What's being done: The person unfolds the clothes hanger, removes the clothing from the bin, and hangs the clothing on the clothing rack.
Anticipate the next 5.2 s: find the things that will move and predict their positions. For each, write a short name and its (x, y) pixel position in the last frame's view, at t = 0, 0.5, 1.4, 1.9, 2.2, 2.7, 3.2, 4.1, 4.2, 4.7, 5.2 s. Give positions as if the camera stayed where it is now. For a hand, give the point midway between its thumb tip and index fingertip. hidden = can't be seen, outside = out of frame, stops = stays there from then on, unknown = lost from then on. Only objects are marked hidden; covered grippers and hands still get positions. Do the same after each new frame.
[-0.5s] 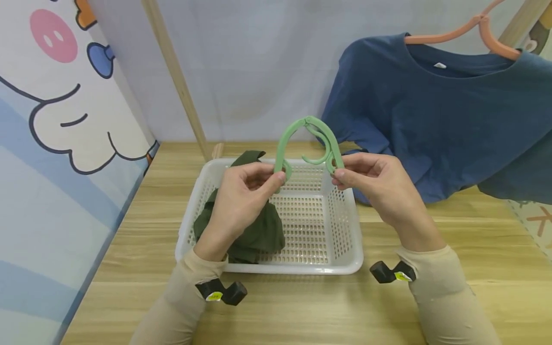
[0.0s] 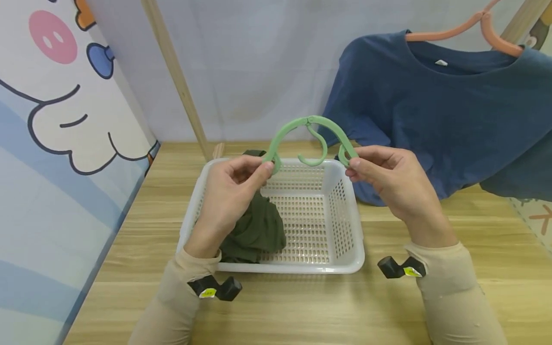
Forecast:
green folding hanger: (309, 125) (309, 129) (307, 144) (309, 161) (310, 167) (311, 190) (309, 189) (310, 186) (310, 187) (309, 182) (313, 139)
left hand: (271, 167) (258, 159) (249, 155) (252, 162) (253, 163) (261, 169) (259, 167) (255, 166) (255, 166) (253, 158) (257, 160)
right hand: (340, 163) (348, 159) (355, 159) (359, 164) (359, 164) (352, 166) (352, 166) (353, 164) (353, 164) (353, 166) (353, 161)

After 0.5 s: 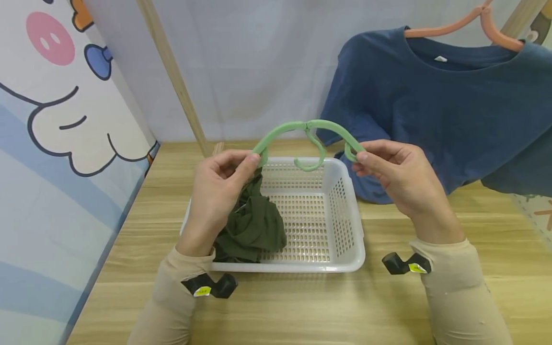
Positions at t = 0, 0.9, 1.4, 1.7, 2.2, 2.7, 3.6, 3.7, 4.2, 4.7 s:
green folding hanger: (308, 127) (306, 142) (309, 160) (310, 166) (311, 189) (309, 188) (310, 185) (310, 186) (309, 181) (312, 138)
right hand: (348, 157) (355, 158) (359, 162) (359, 163) (352, 164) (351, 164) (353, 162) (353, 163) (353, 165) (353, 159)

